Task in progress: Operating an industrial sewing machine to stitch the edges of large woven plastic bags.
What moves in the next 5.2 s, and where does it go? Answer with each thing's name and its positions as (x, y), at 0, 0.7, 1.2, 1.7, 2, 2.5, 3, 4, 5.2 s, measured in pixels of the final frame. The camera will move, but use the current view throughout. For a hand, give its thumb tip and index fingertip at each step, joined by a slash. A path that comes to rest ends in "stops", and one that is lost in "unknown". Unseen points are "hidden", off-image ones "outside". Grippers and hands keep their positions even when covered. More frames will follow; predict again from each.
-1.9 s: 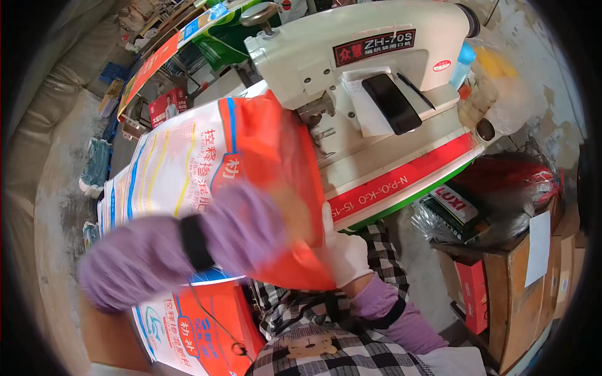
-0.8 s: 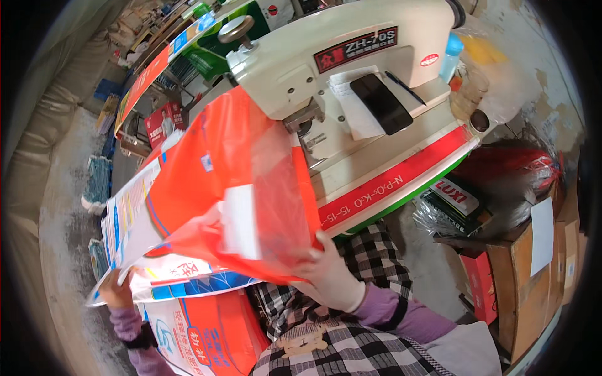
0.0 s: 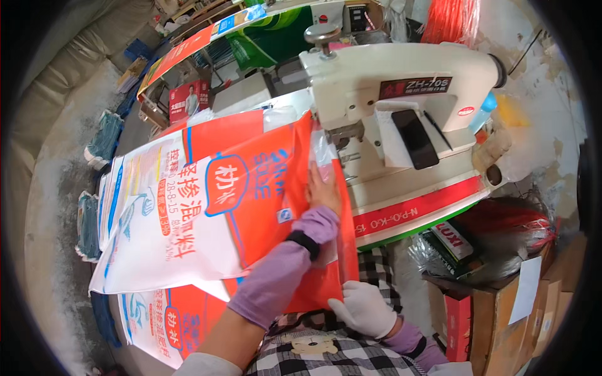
orange and white woven plastic bag: (221, 207) (213, 148) (178, 215) (130, 279) (165, 334) (160, 323) stops
orange and white woven plastic bag: (177, 149) (177, 149) (177, 149) (177, 149) (177, 149) (177, 149) (178, 189) (177, 193) (164, 222)
left hand: (335, 188)/(331, 171) (175, 215)/(184, 198) (199, 293)/(187, 296) (159, 360)/(160, 353) outside (239, 314)/(231, 300) (275, 231)/(276, 225) (255, 222)/(258, 220) (208, 307)/(201, 312)
right hand: (331, 305)/(346, 309) (287, 227)/(285, 223) (262, 163)/(257, 134) (214, 249)/(207, 241) (248, 287)/(233, 281) (270, 308)/(264, 304) (319, 200)/(318, 205) (281, 220)/(292, 212) (244, 217)/(245, 207)

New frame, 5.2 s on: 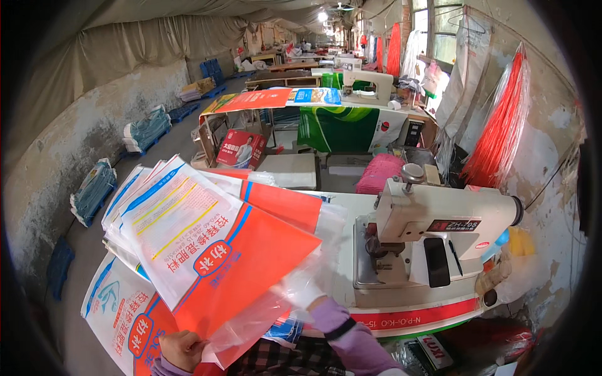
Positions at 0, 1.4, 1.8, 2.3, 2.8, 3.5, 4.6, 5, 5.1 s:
orange and white woven plastic bag: (209, 254) (176, 265) (278, 267) (288, 271) (286, 224) (287, 264) (289, 256) (272, 260) (275, 259)
left hand: (209, 341)/(200, 342) (144, 253)/(144, 246) (339, 227)/(352, 227) (341, 245)/(353, 249) (287, 323)/(282, 319) (317, 374)/(315, 365) (375, 298)/(372, 304) outside/(325, 371) (327, 373)/(332, 369)
right hand: (274, 280)/(276, 272) (231, 329)/(228, 323) (354, 346)/(358, 333) (356, 358)/(356, 347) (349, 288)/(349, 278) (334, 359)/(344, 338) (340, 345)/(354, 321) (354, 322)/(375, 304) (349, 326)/(372, 300)

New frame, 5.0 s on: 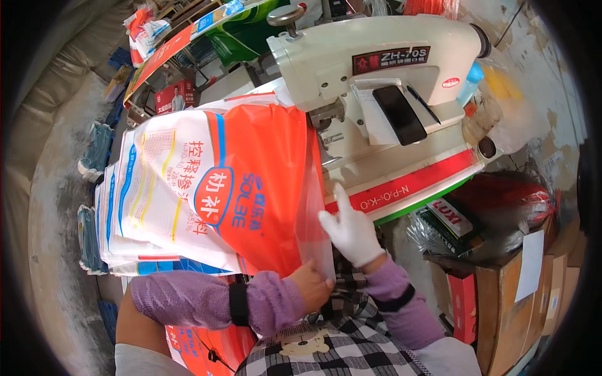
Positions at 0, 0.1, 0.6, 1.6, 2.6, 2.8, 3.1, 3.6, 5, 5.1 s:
orange and white woven plastic bag: (214, 193) (216, 190) (227, 190) (201, 201) (210, 206) (215, 199) (202, 163) (179, 209) (179, 325) (179, 329)
left hand: (323, 300)/(321, 287) (322, 291)/(325, 284) (319, 305)/(323, 290) (113, 221)/(113, 217) (326, 204)/(325, 183) (271, 294)/(286, 271) (157, 237)/(166, 217) (143, 269)/(139, 263) (251, 374)/(249, 372) (236, 370)/(234, 369)
right hand: (325, 221)/(342, 190) (323, 226)/(335, 187) (312, 176)/(315, 174) (302, 262)/(299, 249) (331, 276)/(341, 278) (347, 258)/(353, 259) (298, 242)/(314, 243) (244, 247)/(244, 230) (239, 278)/(227, 272) (236, 282)/(227, 273)

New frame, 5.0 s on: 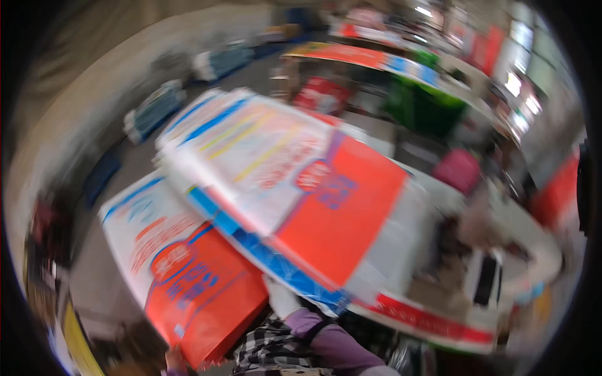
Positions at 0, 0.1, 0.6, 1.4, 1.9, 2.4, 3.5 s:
left hand: (182, 345)/(182, 342) (175, 332)/(173, 329) (352, 287)/(359, 281) (368, 285)/(369, 278) (356, 235)/(358, 236) (361, 266)/(361, 264) (331, 253)/(330, 245)
right hand: (272, 285)/(267, 272) (267, 286)/(266, 272) (282, 338)/(283, 329) (374, 276)/(368, 277) (374, 263)/(370, 268) (368, 257)/(359, 261) (339, 258)/(339, 254)

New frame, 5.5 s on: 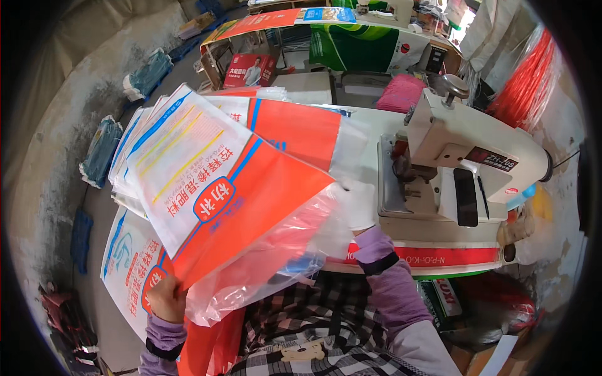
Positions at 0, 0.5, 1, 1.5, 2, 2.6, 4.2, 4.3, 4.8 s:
orange and white woven plastic bag: (214, 197) (162, 207) (310, 200) (315, 195) (308, 175) (321, 193) (328, 206) (342, 196) (316, 164)
left hand: (180, 287)/(180, 285) (143, 115)/(144, 104) (380, 156)/(387, 159) (375, 152)/(375, 152) (338, 297)/(334, 306) (328, 304)/(330, 300) (361, 208)/(370, 206) (363, 186)/(372, 184) (346, 275)/(344, 261)
right hand: (335, 191)/(335, 187) (213, 283)/(198, 255) (382, 295)/(397, 277) (374, 282)/(375, 267) (345, 240)/(341, 226) (353, 292)/(356, 271) (361, 271)/(383, 246) (370, 256)/(391, 233) (374, 230)/(389, 207)

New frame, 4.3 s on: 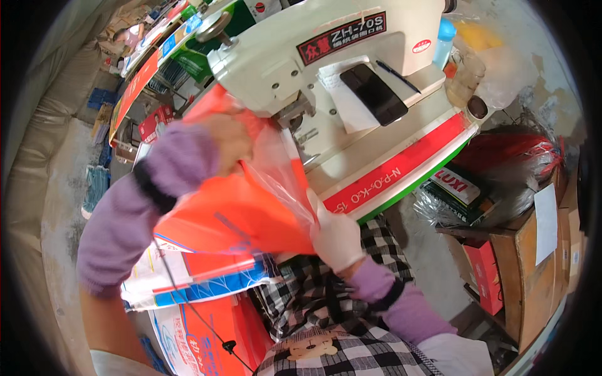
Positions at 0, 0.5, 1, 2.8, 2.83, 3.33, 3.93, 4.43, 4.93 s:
orange and white woven plastic bag: (230, 197) (198, 187) (208, 198) (178, 221) (176, 226) (192, 223) (197, 221) (171, 166) (176, 258)
left hand: (237, 176)/(244, 168) (282, 262)/(274, 250) (242, 187)/(244, 178) (266, 191)/(264, 171) (272, 179)/(267, 157) (304, 198)/(303, 176) (259, 302)/(242, 268) (157, 261)/(157, 241) (179, 311)/(157, 313)
right hand: (310, 223)/(314, 188) (306, 192)/(305, 161) (318, 232)/(319, 194) (309, 277)/(313, 277) (303, 280)/(313, 283) (325, 276)/(333, 277) (326, 252)/(338, 253) (246, 206)/(236, 200) (203, 178)/(200, 144)

